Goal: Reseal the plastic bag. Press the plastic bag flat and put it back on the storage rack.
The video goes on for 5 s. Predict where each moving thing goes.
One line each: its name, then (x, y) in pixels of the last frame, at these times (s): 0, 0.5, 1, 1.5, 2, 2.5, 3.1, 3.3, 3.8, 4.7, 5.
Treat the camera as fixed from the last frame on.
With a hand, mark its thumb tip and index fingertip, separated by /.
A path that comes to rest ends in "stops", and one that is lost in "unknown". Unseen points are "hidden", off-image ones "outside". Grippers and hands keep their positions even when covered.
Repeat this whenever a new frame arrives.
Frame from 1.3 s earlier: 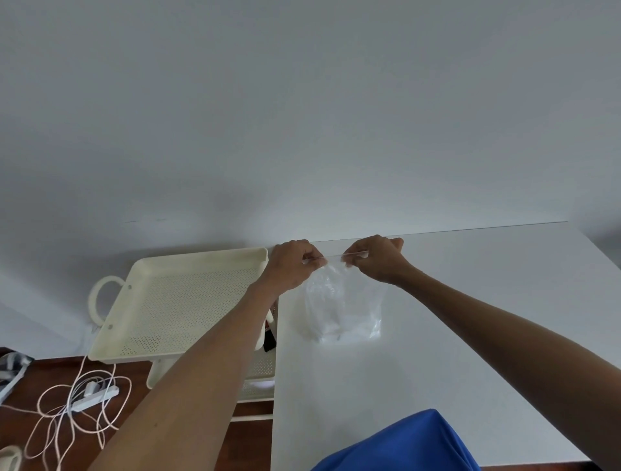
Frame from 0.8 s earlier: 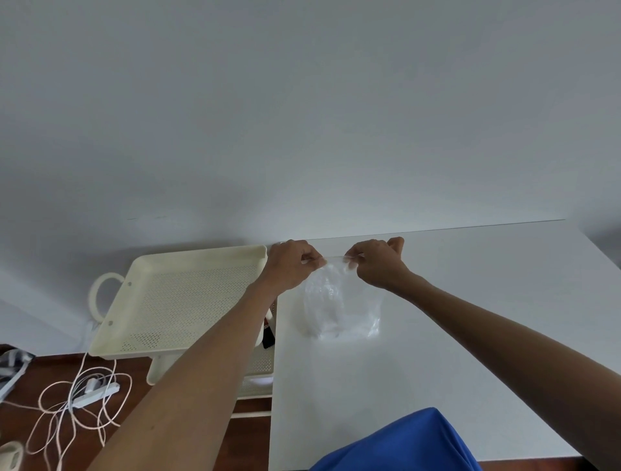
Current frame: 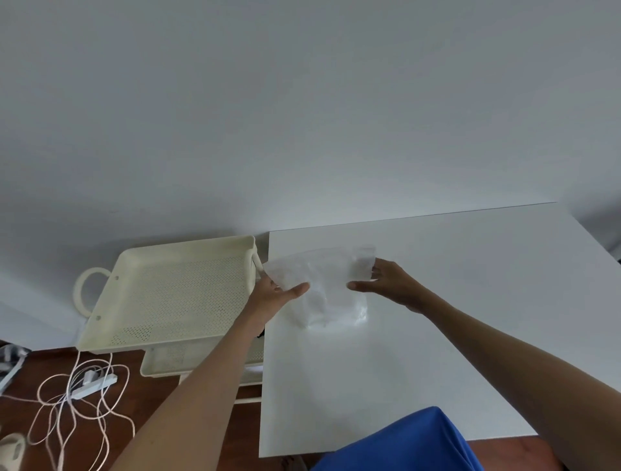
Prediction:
clear plastic bag with white pads: (326, 288) (342, 314) (352, 333) (352, 333) (352, 337) (350, 333) (354, 337) (354, 337) (352, 338) (244, 245) (197, 247)
left hand: (310, 288)/(295, 272) (318, 297)/(309, 307) (329, 319)/(309, 303) (346, 313)/(342, 292) (344, 314)/(338, 299) (341, 311)/(326, 290) (334, 323)/(318, 301) (337, 341)/(318, 321) (344, 347)/(321, 327) (231, 250)/(215, 232) (181, 256)/(170, 240)
right hand: (349, 287)/(348, 269) (358, 286)/(365, 298) (365, 311)/(381, 289) (352, 313)/(353, 293) (356, 314)/(352, 295) (351, 309)/(353, 288) (364, 324)/(375, 299) (371, 343)/(384, 318) (362, 354)/(382, 328) (256, 249)/(274, 226) (204, 258)/(224, 235)

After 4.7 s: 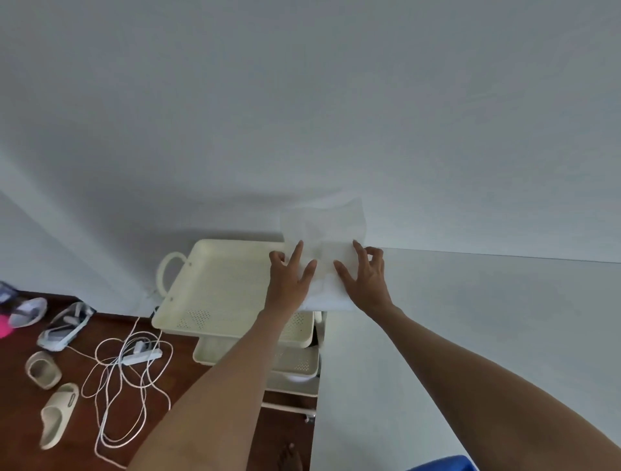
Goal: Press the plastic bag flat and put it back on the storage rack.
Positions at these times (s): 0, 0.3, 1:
clear plastic bag with white pads: (325, 257) (275, 250) (251, 294)
left hand: (313, 260)/(298, 240) (260, 257)/(251, 239) (239, 298)/(234, 284)
right hand: (337, 264)/(356, 243) (281, 263)/(302, 243) (256, 307)/(277, 293)

